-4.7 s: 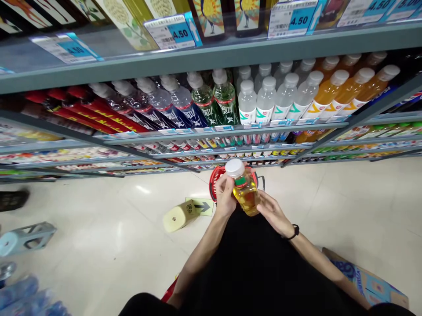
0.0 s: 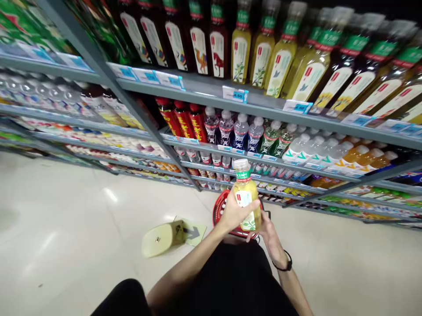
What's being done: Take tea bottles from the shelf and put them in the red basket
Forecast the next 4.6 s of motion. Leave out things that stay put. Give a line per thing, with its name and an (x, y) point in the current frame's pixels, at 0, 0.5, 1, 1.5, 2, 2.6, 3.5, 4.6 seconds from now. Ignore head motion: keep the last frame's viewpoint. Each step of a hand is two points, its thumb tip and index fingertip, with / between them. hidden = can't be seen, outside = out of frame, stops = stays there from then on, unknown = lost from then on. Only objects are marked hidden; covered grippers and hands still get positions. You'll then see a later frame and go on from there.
yellow tea bottle with white cap: (247, 198) (224, 206) (214, 204) (209, 196) (214, 197) (213, 203) (214, 204) (213, 207)
left hand: (262, 205)/(250, 192) (222, 225)/(225, 193) (214, 218)/(215, 189) (210, 200)/(208, 184) (216, 202)/(212, 184) (210, 206)/(216, 185) (211, 217)/(206, 178) (206, 219)/(206, 190)
right hand: (262, 222)/(252, 209) (211, 245)/(220, 226) (199, 235)/(214, 216) (204, 231)/(219, 205) (215, 227)/(221, 210) (210, 236)/(224, 212) (210, 226)/(223, 207) (224, 215)/(207, 215)

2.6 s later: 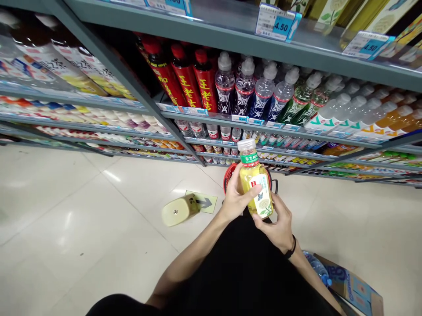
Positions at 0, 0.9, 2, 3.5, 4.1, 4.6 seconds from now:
yellow tea bottle with white cap: (255, 182) (258, 183) (258, 187) (257, 193) (254, 200) (252, 196)
left hand: (265, 187)/(256, 162) (264, 199)/(247, 155) (259, 201)/(252, 169) (257, 207)/(248, 178) (241, 171)/(250, 174) (235, 169)/(252, 171)
right hand: (253, 213)/(266, 190) (257, 206)/(262, 184) (271, 193)/(246, 193) (263, 213)/(250, 204) (267, 218)/(247, 220) (259, 223)/(263, 199)

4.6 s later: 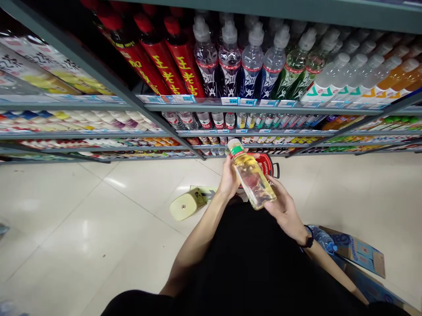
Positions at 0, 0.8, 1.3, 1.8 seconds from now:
yellow tea bottle with white cap: (252, 176) (242, 184) (242, 192) (245, 189)
left hand: (231, 151)/(249, 152) (204, 167)/(230, 159) (211, 147)/(232, 151) (228, 152)/(236, 159)
right hand: (263, 202)/(264, 178) (271, 188)/(255, 187) (267, 208)/(238, 221) (265, 207)/(236, 228)

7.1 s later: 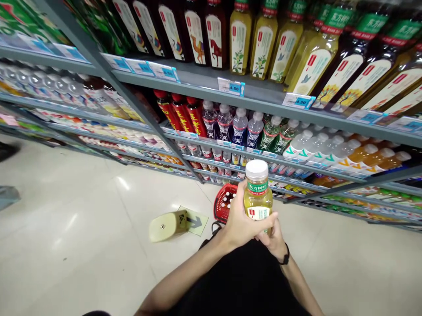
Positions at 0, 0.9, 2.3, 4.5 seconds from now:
left hand: (275, 216)/(258, 185) (285, 216)/(266, 184) (255, 172)/(267, 176) unknown

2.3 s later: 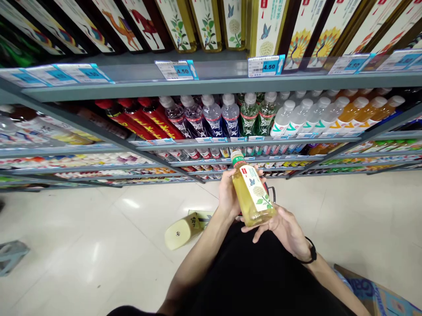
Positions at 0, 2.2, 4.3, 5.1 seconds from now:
yellow tea bottle with white cap: (268, 26) hidden outside (273, 83)
right hand: (278, 206)/(250, 205) (279, 250)/(280, 262) unknown

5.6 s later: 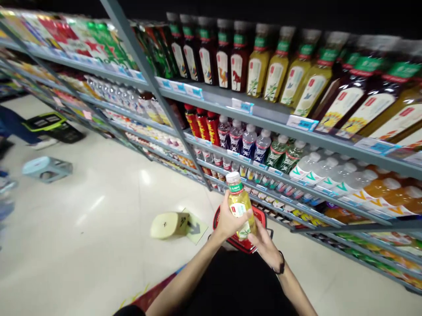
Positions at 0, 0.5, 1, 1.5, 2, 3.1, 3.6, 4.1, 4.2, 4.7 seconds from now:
yellow tea bottle with white cap: (241, 208) (208, 208) (190, 211) (183, 208) (185, 203) (188, 203) (189, 204) stops
left hand: (251, 211)/(240, 194) (212, 216)/(203, 198) (189, 223)/(184, 200) (180, 220)/(174, 198) (183, 216)/(179, 194) (185, 217)/(184, 191) (186, 218)/(186, 190) stops
right hand: (248, 233)/(247, 214) (197, 236)/(210, 218) (178, 239)/(193, 219) (171, 239)/(186, 219) (169, 234)/(185, 217) (167, 234)/(181, 223) (166, 239)/(176, 228) (164, 238)/(175, 233) (165, 239)/(176, 231) (170, 240)/(181, 222)

